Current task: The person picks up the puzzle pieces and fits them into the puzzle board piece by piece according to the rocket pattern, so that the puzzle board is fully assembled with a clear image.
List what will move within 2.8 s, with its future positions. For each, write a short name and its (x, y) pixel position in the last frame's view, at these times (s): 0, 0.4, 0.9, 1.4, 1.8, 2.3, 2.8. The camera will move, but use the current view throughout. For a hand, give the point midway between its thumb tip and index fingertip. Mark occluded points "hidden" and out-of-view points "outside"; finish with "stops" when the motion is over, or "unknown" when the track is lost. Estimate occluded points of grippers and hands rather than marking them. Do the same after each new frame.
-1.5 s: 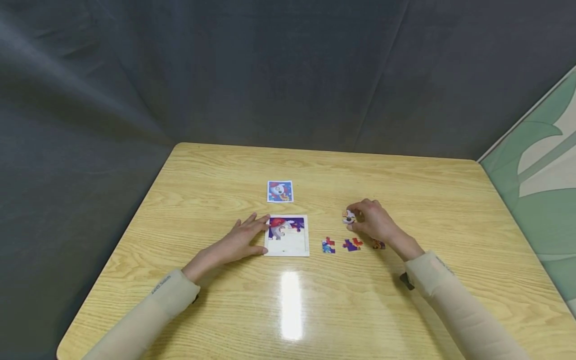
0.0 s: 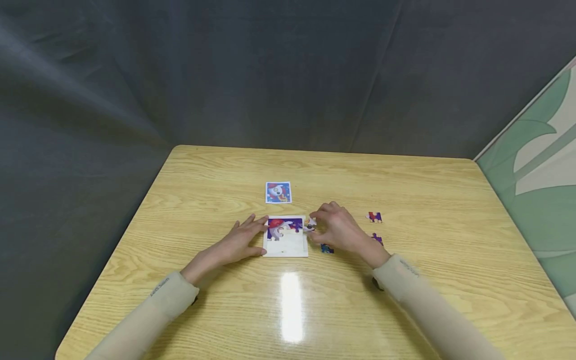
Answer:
white dog-face puzzle piece: (311, 225) (295, 228) (288, 231) (286, 234) stops
right hand: (316, 227) (302, 232) (296, 234) (291, 235) stops

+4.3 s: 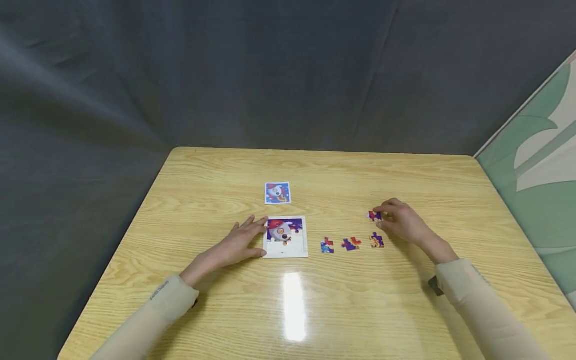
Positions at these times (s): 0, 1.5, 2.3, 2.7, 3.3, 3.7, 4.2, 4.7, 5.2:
purple and red edge puzzle piece: (375, 215) (373, 218) (352, 217) (328, 222) (309, 231) (301, 234) stops
right hand: (382, 218) (381, 220) (359, 220) (335, 225) (315, 232) (309, 237) (304, 237) stops

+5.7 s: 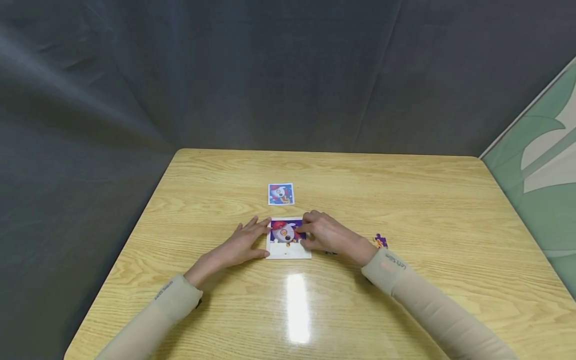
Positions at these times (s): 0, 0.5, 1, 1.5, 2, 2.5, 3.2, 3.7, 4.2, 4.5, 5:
blue and red corner puzzle piece: (331, 248) (331, 248) (331, 248) (331, 248) (330, 248) (328, 248) (327, 248) (327, 249) (324, 250) (315, 247) (298, 245)
right hand: (305, 237) (305, 238) (308, 239) (337, 245) (336, 249) (334, 247) (333, 248) (333, 248) (331, 249) (322, 248) (304, 243)

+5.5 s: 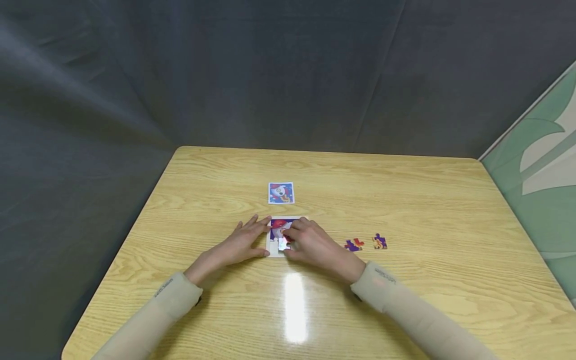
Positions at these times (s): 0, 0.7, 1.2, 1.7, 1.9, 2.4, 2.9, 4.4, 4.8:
right hand: (290, 243) (282, 244) (281, 245) (281, 246) (281, 246) (281, 247) (284, 243) (362, 246) (363, 247)

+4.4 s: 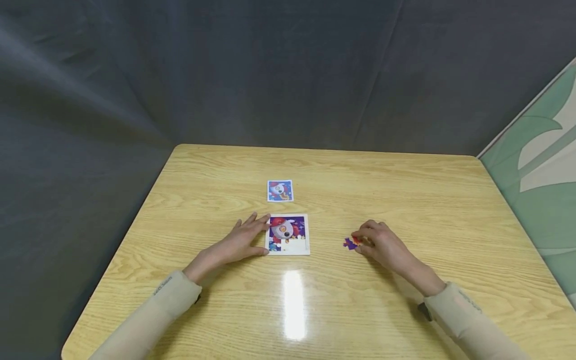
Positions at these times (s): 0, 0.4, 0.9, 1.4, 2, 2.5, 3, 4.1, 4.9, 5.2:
purple and orange-red puzzle piece: (353, 243) (353, 243) (352, 243) (348, 242) (348, 243) (347, 244) (340, 245) (294, 242) (288, 245) (286, 245)
right hand: (361, 243) (362, 245) (361, 245) (359, 242) (357, 246) (357, 249) (348, 247) (300, 244) (295, 245) (293, 246)

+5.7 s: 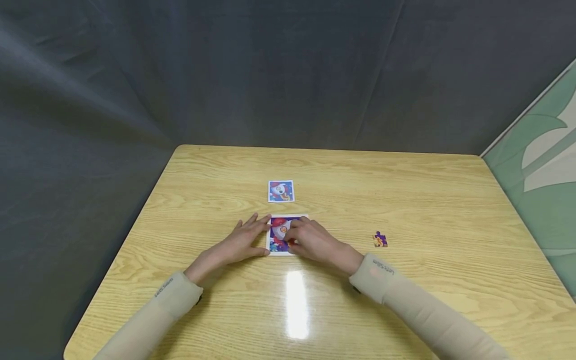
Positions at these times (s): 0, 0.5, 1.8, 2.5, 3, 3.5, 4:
purple and yellow corner puzzle piece: (380, 239) (380, 239) (380, 238) (377, 239) (368, 240) (341, 241) (308, 244)
right hand: (293, 247) (301, 242) (385, 239) (384, 240) (375, 242) (348, 242) (316, 245)

